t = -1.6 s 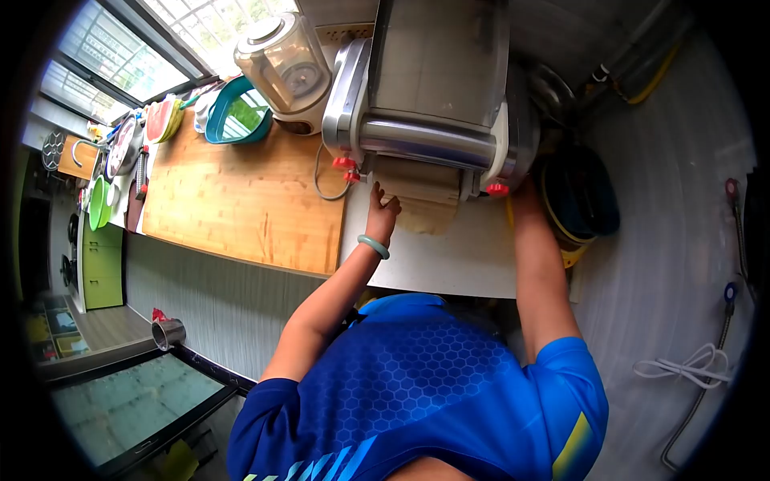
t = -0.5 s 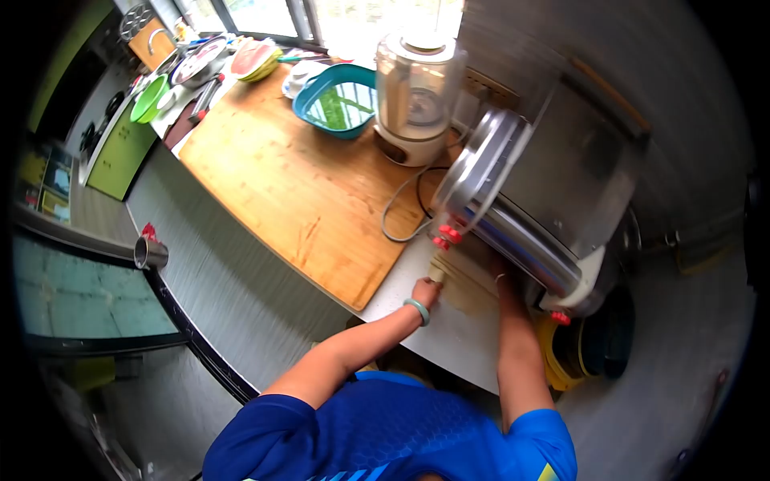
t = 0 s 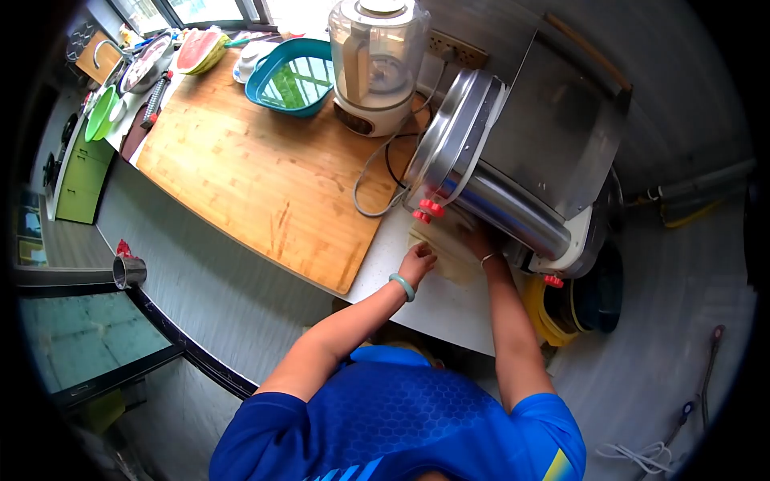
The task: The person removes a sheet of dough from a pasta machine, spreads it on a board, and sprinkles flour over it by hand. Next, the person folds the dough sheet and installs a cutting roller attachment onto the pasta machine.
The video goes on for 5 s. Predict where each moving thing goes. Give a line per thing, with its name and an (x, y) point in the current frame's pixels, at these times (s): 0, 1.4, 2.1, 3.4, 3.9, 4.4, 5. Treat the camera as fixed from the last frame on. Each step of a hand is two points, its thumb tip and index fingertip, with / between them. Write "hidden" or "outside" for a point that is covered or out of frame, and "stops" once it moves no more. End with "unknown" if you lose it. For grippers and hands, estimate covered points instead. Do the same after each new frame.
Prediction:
long dough sheet: (449, 244) (411, 261) (384, 272) (250, 207) (263, 183) (275, 191) (220, 164)
left hand: (433, 255)/(429, 243) (434, 288)/(429, 281) (355, 269)/(369, 259) (149, 140)/(165, 135) (153, 149)/(164, 145) (147, 151)/(145, 147) (219, 84)/(221, 72)
right hand: (456, 228)/(476, 208) (410, 303)/(439, 283) (350, 339)/(350, 334) (312, 227)/(323, 206) (314, 208)/(315, 202) (320, 234)/(320, 233) (291, 14)/(299, 15)

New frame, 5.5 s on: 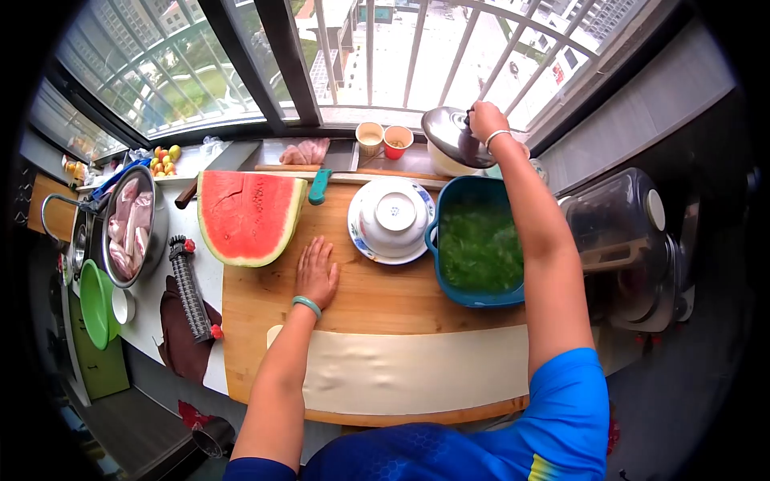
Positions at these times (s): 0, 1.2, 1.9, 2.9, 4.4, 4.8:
metal pot lid with knob: (457, 135) (520, 158) stops
plastic tub of yellow flour: (448, 161) (447, 149) (400, 254) (293, 427) (241, 305) (241, 305)
clear round plastic lid: hidden (450, 147) (426, 206) (328, 368) (339, 266) (339, 266)
left hand: (334, 265)/(329, 245) (332, 265)/(328, 246) (340, 268)/(329, 247) (258, 404)/(300, 401) (217, 321)/(224, 309) (242, 374)/(246, 362)
right hand: (474, 113)/(475, 115) (470, 144)/(469, 148) (471, 252)/(468, 238) (298, 463)/(303, 463) (242, 297)/(246, 288) (233, 297)/(238, 295)

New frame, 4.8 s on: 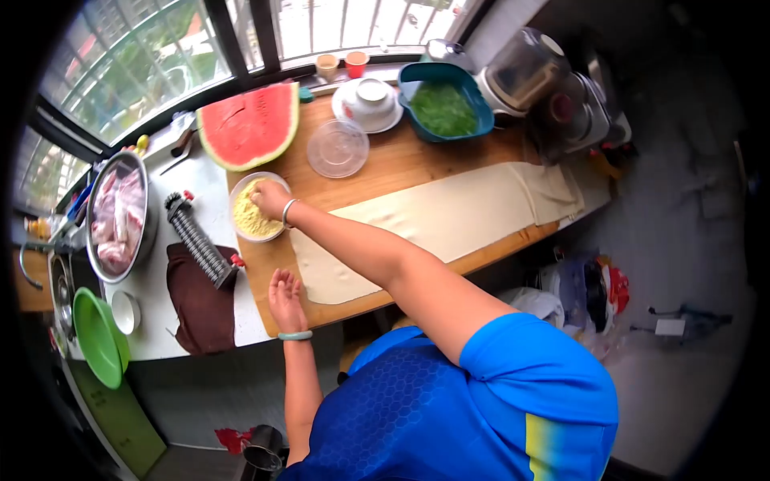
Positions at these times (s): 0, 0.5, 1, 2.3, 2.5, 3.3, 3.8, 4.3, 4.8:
long dough sheet: (439, 219) (439, 219) (439, 219) (494, 201) (514, 196) (545, 202) (548, 201) (564, 202) (549, 204)
left hand: (279, 281)/(279, 271) (302, 278)/(296, 267) (314, 284)/(302, 272) (528, 209)/(529, 188) (550, 201)/(552, 183) (554, 181)/(549, 168) (557, 176)/(553, 171) (594, 184)/(590, 185) (528, 180)/(519, 176)
right hand: (255, 198)/(257, 197) (545, 171)/(541, 170) (401, 243)/(396, 245) (580, 187)/(576, 183) (578, 188)/(574, 186) (580, 205)/(581, 214) (579, 199)/(577, 210) (604, 190)/(600, 198) (547, 236)/(533, 230)

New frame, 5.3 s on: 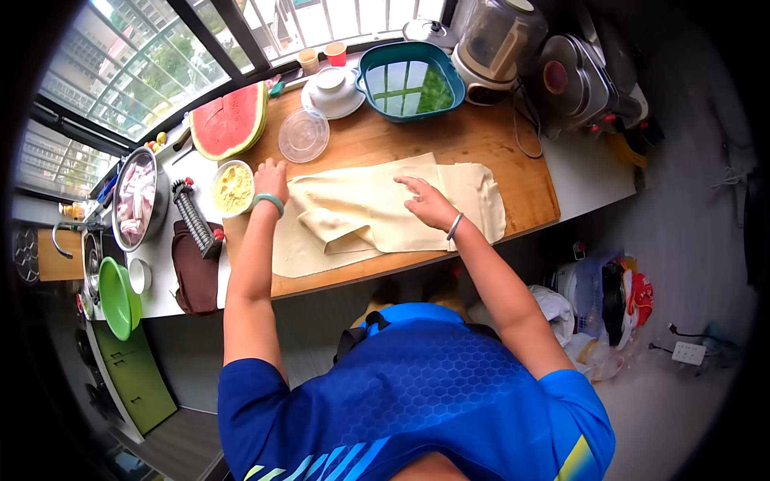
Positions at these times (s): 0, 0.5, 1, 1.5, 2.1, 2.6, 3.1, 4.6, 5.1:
long dough sheet: (379, 210) (383, 211) (389, 208) (411, 205) (417, 203) (423, 208) (441, 205) (454, 200) (463, 196)
left hand: (281, 177)/(282, 167) (327, 242)/(333, 236) (449, 214)/(439, 197) (469, 196)/(460, 189) (457, 207)/(449, 186) (471, 254)/(471, 248) (480, 218)/(476, 207) (480, 180)/(480, 168) (518, 175)/(513, 155)
right hand: (403, 197)/(400, 182) (449, 218)/(461, 202) (461, 190)/(462, 186) (457, 183)/(464, 184) (512, 175)/(506, 181) (506, 195)/(506, 192) (522, 171)/(516, 166) (495, 183)/(486, 174) (497, 180)/(492, 181)

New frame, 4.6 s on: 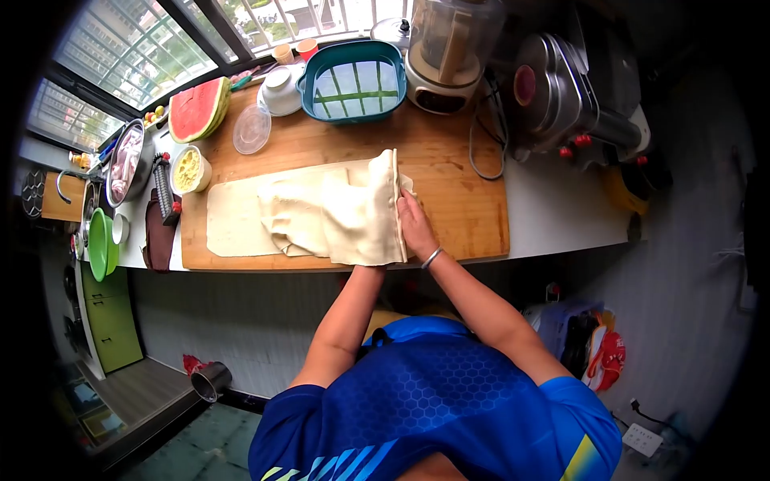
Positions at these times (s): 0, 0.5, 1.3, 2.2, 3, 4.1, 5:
long dough sheet: (331, 213) (340, 211) (373, 212) (385, 204) (403, 203) (393, 197) (380, 208)
left hand: (382, 194)/(391, 181) (418, 195)/(420, 171) (383, 205)/(381, 193) (459, 184)/(454, 161) (390, 186)/(392, 177) (363, 174)/(369, 166) (434, 178)/(444, 178)
right hand: (398, 200)/(402, 189) (419, 197)/(418, 198) (468, 192)/(461, 196) (456, 186)/(443, 192) (515, 175)/(502, 181) (483, 181)/(476, 185) (468, 190)/(446, 189)

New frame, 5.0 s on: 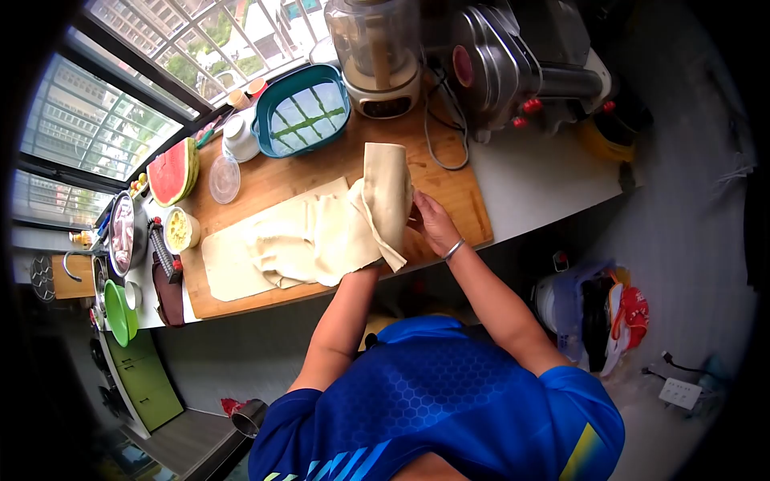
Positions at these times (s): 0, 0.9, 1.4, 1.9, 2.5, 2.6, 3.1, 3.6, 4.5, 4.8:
long dough sheet: (337, 231) (363, 210) (375, 216) (387, 233) (383, 232) (377, 235) (367, 204) (353, 202) (380, 213) (246, 222)
left hand: (377, 191)/(389, 187) (327, 210)/(319, 188) (415, 245)/(417, 234) (317, 251)/(307, 243) (323, 229)/(317, 237) (334, 217)/(330, 227) (359, 252)/(357, 245) (397, 267)/(398, 254) (433, 174)/(431, 158) (221, 228)/(220, 214)
right hand: (420, 192)/(402, 194) (501, 158)/(498, 156) (569, 142)/(565, 139) (550, 178)/(555, 172) (367, 285)/(361, 279) (374, 276)/(367, 263) (425, 188)/(420, 183) (405, 161)/(397, 160) (469, 103)/(468, 89) (269, 258)/(254, 242)

